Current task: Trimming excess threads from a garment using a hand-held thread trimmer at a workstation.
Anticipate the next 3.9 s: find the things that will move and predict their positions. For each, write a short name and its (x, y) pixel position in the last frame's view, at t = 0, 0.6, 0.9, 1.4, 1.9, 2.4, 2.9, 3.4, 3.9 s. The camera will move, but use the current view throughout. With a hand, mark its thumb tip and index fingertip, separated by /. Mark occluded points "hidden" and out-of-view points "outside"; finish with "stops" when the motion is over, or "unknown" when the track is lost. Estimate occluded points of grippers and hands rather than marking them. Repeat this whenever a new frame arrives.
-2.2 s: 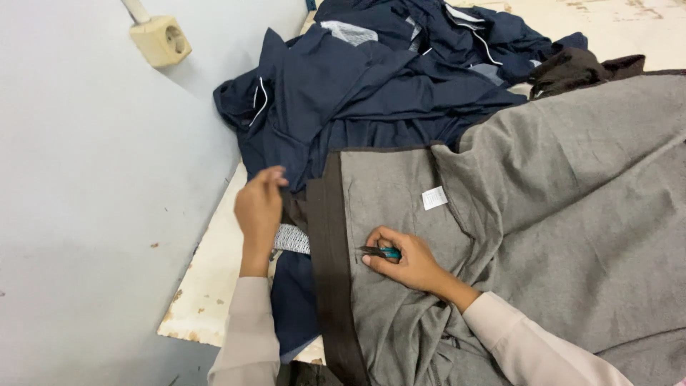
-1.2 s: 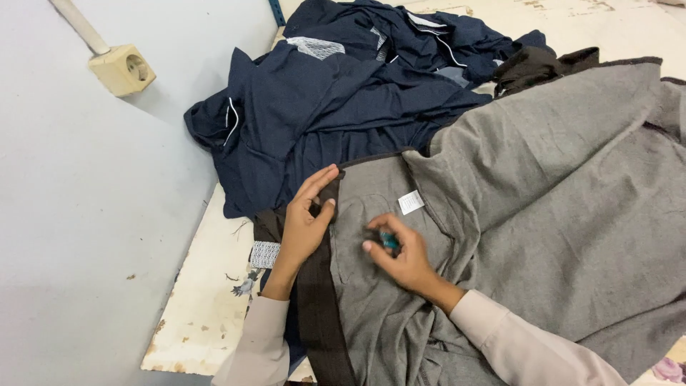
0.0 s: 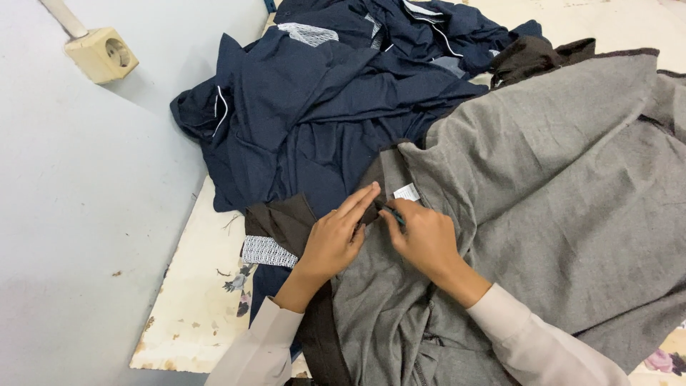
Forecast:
teal and black thread trimmer: (392, 213) (406, 219) (414, 207) (399, 233) (415, 221) (420, 212) (426, 204) (416, 206) (421, 199)
left hand: (360, 227)/(380, 185) (342, 234)/(304, 184) (347, 203)/(343, 198) (344, 213)/(351, 220) (360, 226)/(360, 239) (358, 223)/(357, 239) (357, 223)/(353, 239) (364, 223)/(363, 231) (359, 216)/(361, 225)
right hand: (386, 214)/(390, 207) (391, 215)/(386, 217) (391, 205)/(393, 200) (377, 224)/(374, 209) (383, 207)/(386, 207) (388, 211)/(384, 196) (401, 192)/(398, 197) (387, 209)/(390, 210) (396, 196)/(398, 201)

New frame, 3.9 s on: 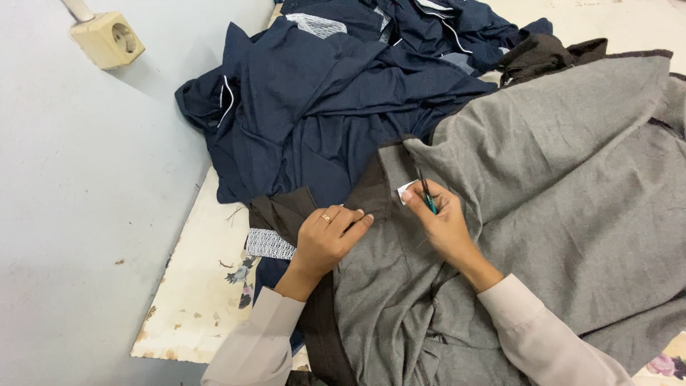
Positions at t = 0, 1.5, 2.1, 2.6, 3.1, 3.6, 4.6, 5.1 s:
teal and black thread trimmer: (428, 195) (420, 216) (416, 211) (424, 205) (412, 228) (400, 241) (392, 248) (397, 230)
left hand: (365, 211)/(367, 220) (351, 202)/(355, 214) (350, 202)/(354, 215) (358, 205)/(346, 225) (353, 209)/(349, 228) (355, 208)/(353, 212) (345, 198)/(333, 216) (354, 206)/(347, 222)
right hand: (403, 192)/(404, 197) (386, 218)/(388, 213) (386, 213)/(388, 203) (396, 201)/(401, 201) (387, 219)/(386, 203) (392, 229)/(379, 222) (376, 258)/(371, 254) (365, 236)/(376, 228)

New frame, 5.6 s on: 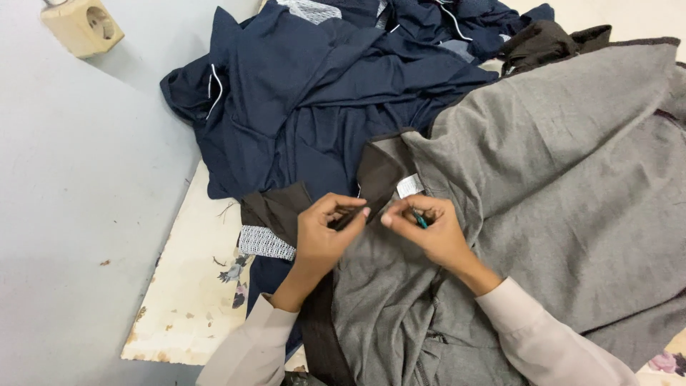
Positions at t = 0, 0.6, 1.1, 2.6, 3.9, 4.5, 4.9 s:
teal and black thread trimmer: (419, 220) (397, 206) (395, 209) (400, 223) (423, 212) (423, 223) (452, 191)
left hand: (365, 211)/(363, 202) (360, 208)/(358, 198) (365, 211)/(363, 199) (374, 218)/(363, 236) (365, 215)/(362, 237) (376, 232)/(370, 251) (376, 224)/(386, 218)
right hand: (378, 220)/(383, 214) (384, 210)/(388, 193) (384, 209)/(384, 200) (393, 221)/(380, 212) (399, 208)/(396, 198) (390, 221)/(388, 220) (415, 185)/(414, 186)

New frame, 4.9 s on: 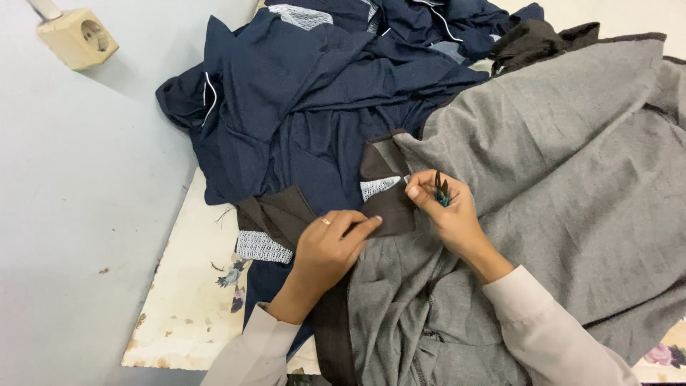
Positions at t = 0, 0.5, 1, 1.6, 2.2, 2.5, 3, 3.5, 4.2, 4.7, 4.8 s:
teal and black thread trimmer: (442, 192) (426, 205) (421, 214) (442, 182) (403, 227) (410, 222) (386, 244) (414, 220) (425, 209) (421, 205) (406, 213)
left hand: (367, 226)/(377, 220) (378, 232)/(392, 206) (372, 235)/(393, 203) (334, 192)/(343, 193) (365, 225)/(370, 238) (366, 219)/(380, 225) (323, 190)/(336, 181) (343, 206)/(345, 187) (344, 207)/(350, 193) (334, 202)/(338, 188) (335, 203)/(340, 189)
right hand: (405, 187)/(405, 188) (403, 206)/(403, 189) (408, 224)/(421, 203) (417, 186)/(439, 163) (379, 218)/(375, 200) (378, 214)/(376, 210) (370, 250)/(375, 240) (382, 221)/(382, 219) (402, 195)/(400, 199) (387, 202)/(387, 189) (377, 212)/(379, 202)

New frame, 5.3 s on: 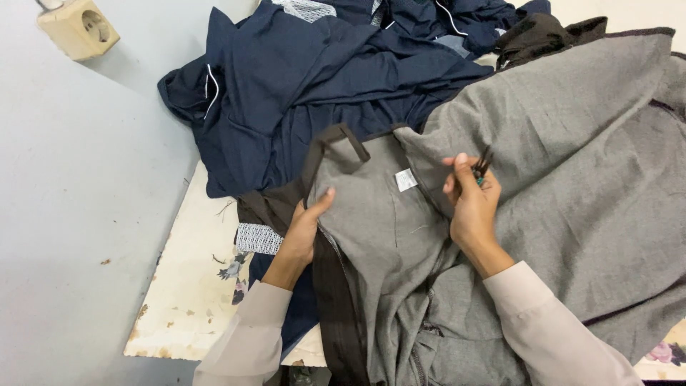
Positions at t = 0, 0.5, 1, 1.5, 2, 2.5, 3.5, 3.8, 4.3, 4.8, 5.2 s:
teal and black thread trimmer: (480, 169) (490, 172) (449, 181) (436, 186) stops
left hand: (329, 189)/(331, 189) (295, 170)/(288, 167) (253, 181)/(195, 152) (380, 201)/(379, 194) (373, 184)/(371, 182) (375, 183)/(374, 182) (355, 161)/(361, 168) (363, 160)/(363, 174) (357, 159)/(363, 163) (371, 168)/(365, 169) (356, 160)/(361, 171)
right hand: (460, 153)/(446, 161) (470, 152)/(459, 158) (429, 171)/(428, 163) (421, 183)/(423, 172) (423, 184)/(422, 173) (420, 190)/(419, 177) stops

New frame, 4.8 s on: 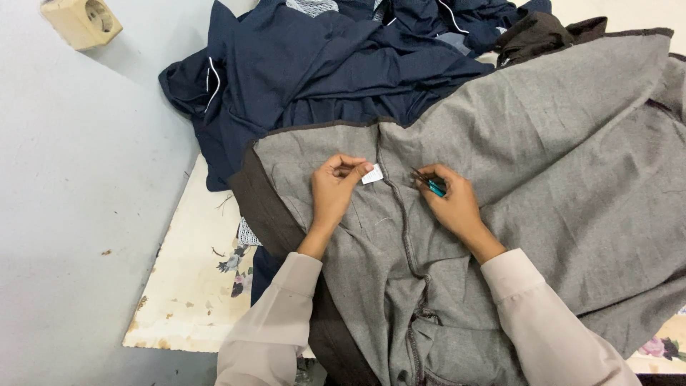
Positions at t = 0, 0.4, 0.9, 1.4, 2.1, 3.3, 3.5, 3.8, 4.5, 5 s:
teal and black thread trimmer: (432, 184) (431, 185) (432, 186) (430, 185) (440, 182) (436, 177) (440, 176) (442, 176) (453, 175) (397, 311)
grey garment with dark brown trim: (481, 212) (481, 212) (481, 212) (481, 212) (482, 211) (472, 209) (472, 209) (472, 209) (472, 214) (486, 252)
left hand: (371, 162)/(364, 163) (356, 153)/(361, 165) (349, 151)/(359, 164) (152, 186)/(119, 186) (261, 166)/(251, 157) (228, 164)/(189, 151) (309, 181)/(306, 147) (371, 224)/(365, 207) (361, 223)/(356, 222) (187, 248)/(202, 209)
right hand: (418, 184)/(417, 172) (418, 185)/(417, 172) (418, 184)/(416, 173) (416, 184)/(417, 175) (424, 171)/(419, 172) (430, 184)/(450, 132) (444, 184)/(438, 151) (444, 177)/(435, 157) (447, 177)/(442, 167) (406, 309)/(393, 317)

